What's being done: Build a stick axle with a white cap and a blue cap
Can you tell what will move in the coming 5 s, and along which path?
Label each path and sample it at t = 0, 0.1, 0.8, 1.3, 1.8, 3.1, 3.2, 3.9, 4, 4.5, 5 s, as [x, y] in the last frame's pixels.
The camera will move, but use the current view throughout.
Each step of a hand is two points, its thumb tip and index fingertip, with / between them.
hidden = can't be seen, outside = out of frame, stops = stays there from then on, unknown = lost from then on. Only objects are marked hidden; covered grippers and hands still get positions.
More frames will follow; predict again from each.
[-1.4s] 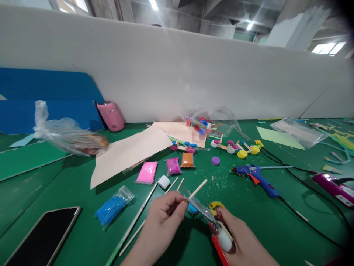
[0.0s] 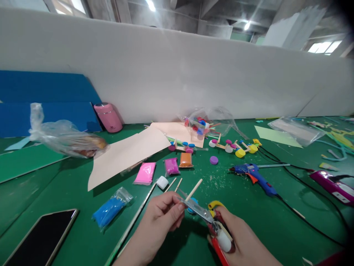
scissors with red and yellow handles: [215, 224] [215, 223] [212, 222] [219, 221] [224, 224] [220, 222] [220, 222] [217, 219] [219, 220] [217, 216] [233, 193]
long wooden stick: [177, 211] [177, 211] [181, 215] [193, 211] [201, 215] [191, 212] [192, 210] [192, 208] [191, 210] [186, 207] [172, 208]
left hand: [186, 202]/[184, 215] [187, 202]/[185, 215] [205, 220]/[200, 197] [220, 221]/[218, 213] [227, 226]/[231, 231] [218, 215]/[216, 213] [218, 215]/[217, 212] [216, 214]/[216, 213] [216, 214]/[216, 213] [214, 209]/[207, 187] [190, 195]/[195, 200]
right hand: [216, 239]/[215, 232] [217, 238]/[216, 231] [209, 236]/[208, 214] [228, 220]/[219, 213] [225, 220]/[225, 226] [228, 246]/[222, 227] [222, 245]/[218, 230] [229, 244]/[220, 234] [236, 250]/[228, 230] [217, 229]/[216, 201] [240, 203]/[239, 187]

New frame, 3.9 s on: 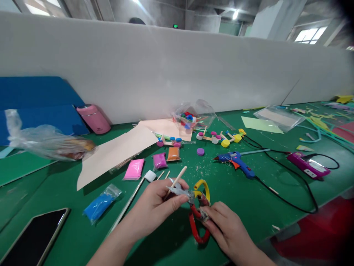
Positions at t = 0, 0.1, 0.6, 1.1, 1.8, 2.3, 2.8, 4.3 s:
scissors with red and yellow handles: [195, 202] [195, 203] [198, 201] [215, 180] stops
long wooden stick: [167, 194] [167, 196] [160, 194] [152, 197] [146, 208] [146, 212] [145, 212] [132, 213]
left hand: [188, 197]/[189, 197] [188, 197]/[189, 197] [184, 192]/[184, 176] [170, 185]/[176, 189] [169, 199]/[174, 199] [168, 204]/[175, 201] [168, 203]/[173, 198] [155, 188]/[158, 185]
right hand: [208, 223]/[200, 215] [213, 226]/[206, 211] [198, 212]/[197, 188] [221, 188]/[221, 174] [177, 193]/[177, 197] [179, 196]/[178, 201] [179, 194]/[177, 199] [184, 173]/[181, 178]

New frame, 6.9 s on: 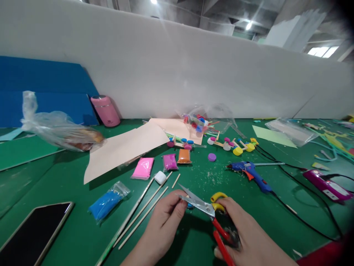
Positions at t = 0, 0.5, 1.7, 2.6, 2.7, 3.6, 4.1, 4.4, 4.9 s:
scissors with red and yellow handles: [217, 214] [217, 218] [220, 212] [218, 216] [218, 216] [220, 222] [232, 201] [232, 193] [227, 190]
short wooden stick piece: [182, 199] [182, 200] [186, 197] [183, 203] [183, 203] [186, 207] [176, 197] [171, 192] [163, 184]
left hand: [187, 201]/[192, 208] [187, 203]/[194, 213] [188, 197]/[192, 205] [189, 206]/[196, 211] [189, 206]/[196, 212] [191, 208]/[197, 217] [193, 205]/[200, 211] [178, 195]/[182, 184] [162, 177]/[167, 182]
right hand: [220, 245]/[214, 211] [215, 245]/[214, 221] [215, 234]/[215, 214] [215, 241]/[220, 220] [215, 241]/[219, 221] [214, 234]/[219, 226] [226, 207]/[231, 204] [232, 200]/[236, 190] [233, 200]/[234, 187]

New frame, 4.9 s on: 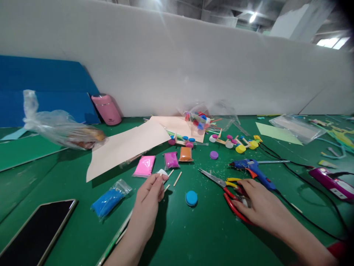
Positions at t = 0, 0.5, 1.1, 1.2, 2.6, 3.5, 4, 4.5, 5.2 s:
short wooden stick piece: [164, 183] [164, 176] [167, 176] [168, 177] [178, 191] [181, 193] [181, 195] [182, 194] [184, 215]
short wooden stick piece: [178, 179] [178, 179] [181, 184] [182, 185] [180, 193] [183, 194] [184, 196] [184, 195] [195, 220]
left hand: [163, 176]/[168, 181] [167, 175]/[172, 177] [171, 179]/[173, 187] [171, 181]/[173, 188] [181, 189]/[185, 195] [185, 190]/[191, 201] [186, 191]/[191, 200] [185, 188]/[190, 201] [184, 219]/[181, 232]
right hand: [235, 199]/[236, 185] [193, 178]/[188, 177] [185, 177]/[181, 182] [185, 178]/[182, 182] [180, 185]/[177, 186] [181, 186]/[181, 190] [179, 184]/[182, 190] [179, 183]/[183, 189] [194, 223]/[201, 226]

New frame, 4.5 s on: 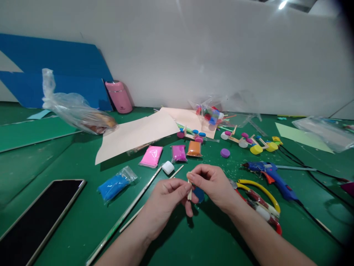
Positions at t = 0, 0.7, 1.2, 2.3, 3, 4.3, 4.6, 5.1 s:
scissors with red and yellow handles: [242, 192] [242, 192] [242, 192] [242, 192] [242, 192] [238, 198] [237, 203] [236, 206]
long wooden stick: [129, 225] [129, 225] [129, 225] [166, 208] [195, 207] [180, 218] stops
short wooden stick piece: [189, 188] [190, 211] [196, 203] [207, 197] [204, 187] [197, 205] [197, 207] [199, 208]
short wooden stick piece: [191, 190] [200, 218] [204, 216] stops
left hand: [193, 183]/[197, 197] [188, 215]/[185, 229] [196, 209]/[197, 225] [179, 193]/[179, 199] [206, 190]/[208, 194] [196, 189]/[203, 205] [197, 191]/[204, 196] [199, 197]/[210, 198]
right hand: [187, 177]/[190, 183] [200, 221]/[206, 226] [200, 207]/[197, 211] [208, 186]/[207, 192] [205, 188]/[205, 191] [253, 219]/[239, 196] [252, 241]/[231, 194] unknown

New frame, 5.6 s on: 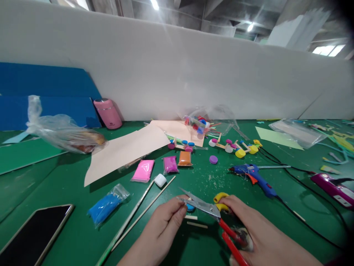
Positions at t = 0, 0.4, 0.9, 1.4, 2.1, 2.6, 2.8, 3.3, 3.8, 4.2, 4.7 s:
scissors with red and yellow handles: [224, 214] [223, 218] [223, 219] [223, 219] [226, 191] [225, 211] [224, 214] [225, 216] [229, 191] stops
long wooden stick: [171, 229] [172, 229] [172, 230] [171, 229] [166, 221] [169, 223] [169, 226] [169, 228] [169, 222] [169, 223] [170, 229]
short wooden stick piece: [190, 217] [190, 217] [191, 218] [190, 218] [184, 213] [188, 217] [189, 219] [190, 224] [187, 217] [188, 218] [190, 224]
left hand: [188, 207]/[200, 205] [189, 208]/[202, 206] [190, 210]/[201, 210] [189, 208]/[200, 214] [184, 203]/[192, 203] [188, 205]/[194, 210] [189, 207]/[193, 219] [191, 210]/[198, 221] [187, 203]/[194, 197] [187, 201]/[193, 198] [192, 208]/[202, 214]

